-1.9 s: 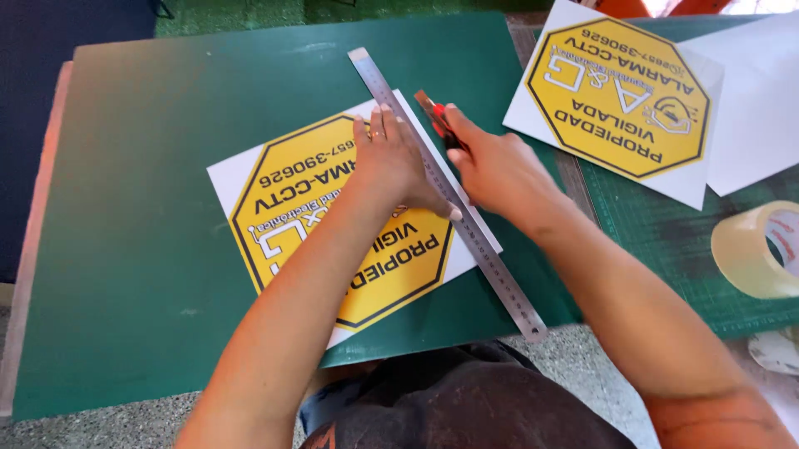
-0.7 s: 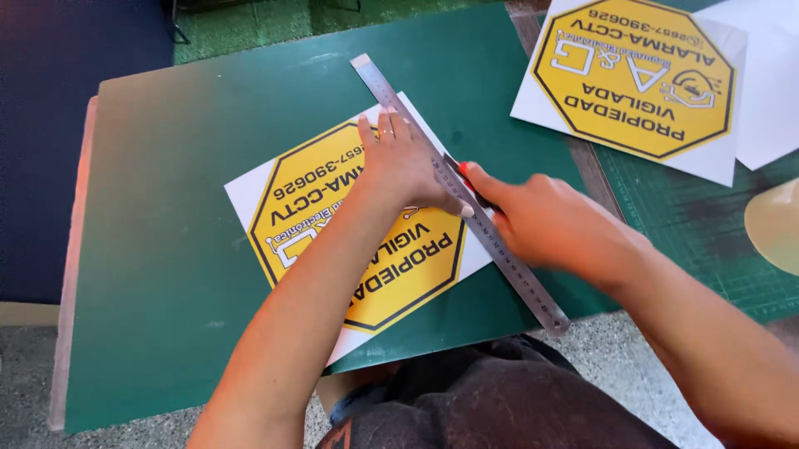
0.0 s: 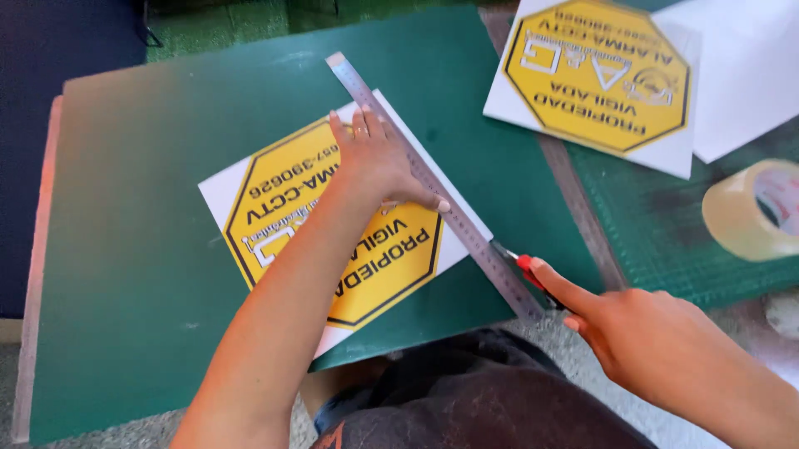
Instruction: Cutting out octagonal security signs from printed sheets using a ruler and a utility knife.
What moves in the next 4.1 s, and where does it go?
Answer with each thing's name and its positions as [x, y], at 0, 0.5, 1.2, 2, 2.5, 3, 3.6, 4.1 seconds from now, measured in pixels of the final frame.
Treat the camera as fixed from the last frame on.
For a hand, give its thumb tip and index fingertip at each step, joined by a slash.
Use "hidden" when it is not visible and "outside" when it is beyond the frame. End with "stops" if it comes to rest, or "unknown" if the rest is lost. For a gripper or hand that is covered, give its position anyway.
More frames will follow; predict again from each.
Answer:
steel ruler: [429, 185] [429, 185] [429, 185] [429, 185] [429, 185] [429, 185] [429, 185] [489, 181]
red and black utility knife: [551, 291] [485, 161] [410, 134] [431, 158] [522, 267] [557, 292] [672, 230] [676, 226]
left hand: [449, 214]/[387, 119] [443, 211]/[387, 127] [445, 213]/[388, 125] [408, 146]/[385, 103] [453, 209]/[393, 121] [453, 210]/[388, 114] [439, 206]/[438, 149] [405, 144]/[408, 144]
right hand: [574, 324]/[532, 261] [488, 180]/[473, 133] [413, 132]/[401, 105] [427, 162]/[408, 128] [532, 290]/[499, 231] [575, 325]/[544, 261] [584, 278]/[602, 218] [598, 254]/[618, 262]

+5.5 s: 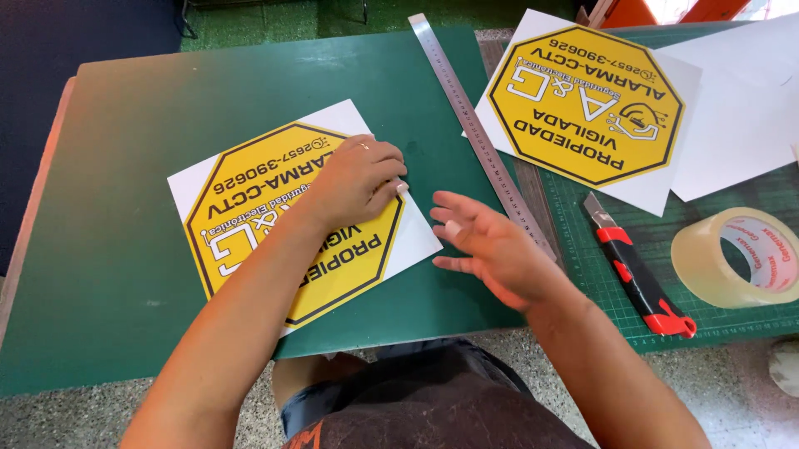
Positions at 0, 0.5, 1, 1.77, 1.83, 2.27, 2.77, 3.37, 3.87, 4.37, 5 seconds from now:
yellow octagon security sign sheet: [297, 220] [295, 221] [293, 220] [310, 256] [312, 261] [301, 255] [316, 105] [344, 237] [345, 231] [344, 231] [331, 241]
left hand: [402, 183]/[402, 176] [428, 169]/[419, 177] [435, 184]/[408, 188] [366, 100]/[340, 90] [377, 132]/[338, 94] [374, 165]/[345, 135] [263, 11]/outside [357, 332]/[353, 324] [363, 332]/[357, 323] [357, 333]/[349, 325] [410, 328]/[406, 320]
right hand: [452, 231]/[440, 201] [454, 255]/[439, 219] [425, 243]/[411, 213] [410, 250]/[429, 189] [399, 260]/[424, 189] [384, 303]/[407, 204] [462, 108]/[427, 81] [393, 317]/[378, 318] [391, 317]/[381, 314] [389, 325]/[386, 317] [427, 320]/[416, 312]

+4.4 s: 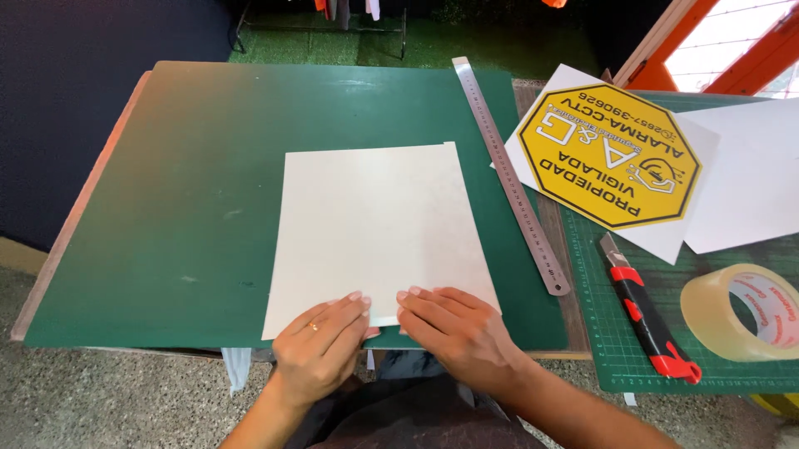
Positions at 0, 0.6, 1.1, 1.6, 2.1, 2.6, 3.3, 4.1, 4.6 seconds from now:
yellow octagon security sign sheet: [376, 231] [362, 239] [361, 240] [360, 236] [375, 236] [374, 238] [373, 235] [375, 227] [383, 231]
thin white offcut strip: hidden hidden hidden [361, 324] [387, 327] [386, 332] [384, 324] [396, 308] [414, 325]
left hand: [375, 327]/[367, 320] [423, 332]/[419, 325] [417, 330]/[417, 326] [362, 327]/[364, 318] [383, 326]/[386, 316] [378, 317]/[384, 321] [329, 337]/[325, 325] [336, 327]/[335, 321] [331, 347]/[325, 336]
right hand: [405, 324]/[403, 317] [439, 328]/[429, 318] [442, 322]/[430, 325] [444, 316]/[436, 317] [403, 319]/[392, 316] [398, 313]/[402, 325] [407, 324]/[389, 326] [366, 313]/[356, 324] [349, 333]/[351, 332]

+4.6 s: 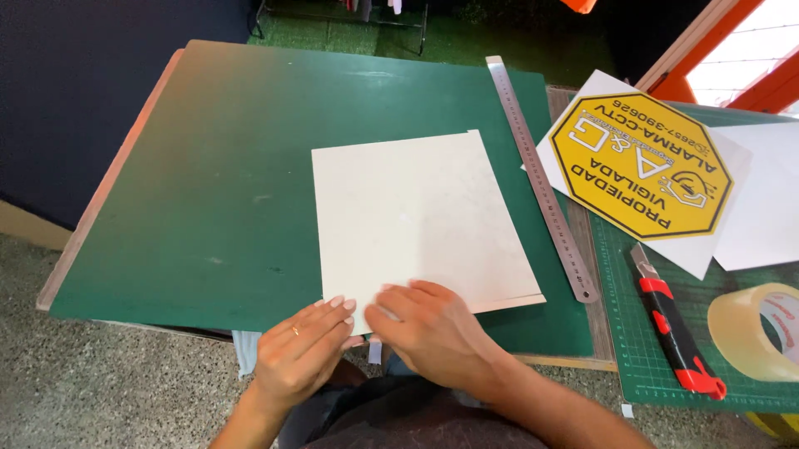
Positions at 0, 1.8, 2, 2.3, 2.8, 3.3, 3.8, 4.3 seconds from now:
yellow octagon security sign sheet: [415, 222] [397, 238] [355, 237] [304, 170] [342, 204] [357, 224] [343, 213] [341, 216]
steel ruler: [536, 171] [536, 171] [536, 171] [535, 172] [539, 208] [527, 208] [444, 220] [446, 217]
left hand: [355, 334]/[350, 322] [316, 337]/[331, 319] [197, 254]/[229, 257] [162, 31]/[168, 61] [290, 95]/[273, 120] [414, 219]/[391, 141] [438, 214]/[428, 142] [444, 225]/[428, 151]

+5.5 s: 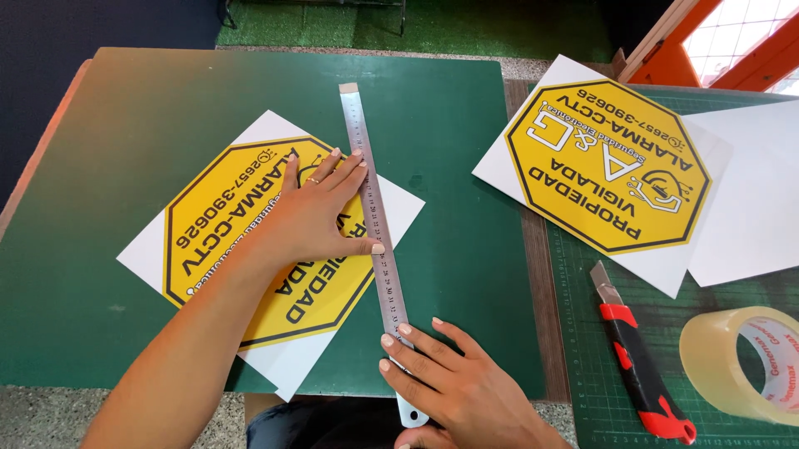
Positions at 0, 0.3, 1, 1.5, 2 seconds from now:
red and black utility knife: [634, 355] [634, 355] [435, 240] [398, 225] [407, 268]
left hand: [385, 249]/[367, 164] [384, 252]/[366, 165] [395, 268]/[372, 166] [396, 261]/[374, 167] [405, 273]/[382, 161]
right hand: [391, 442]/[383, 368] [536, 368]/[558, 330] [436, 259]/[449, 201] [398, 235]/[400, 192] [408, 283]/[404, 229]

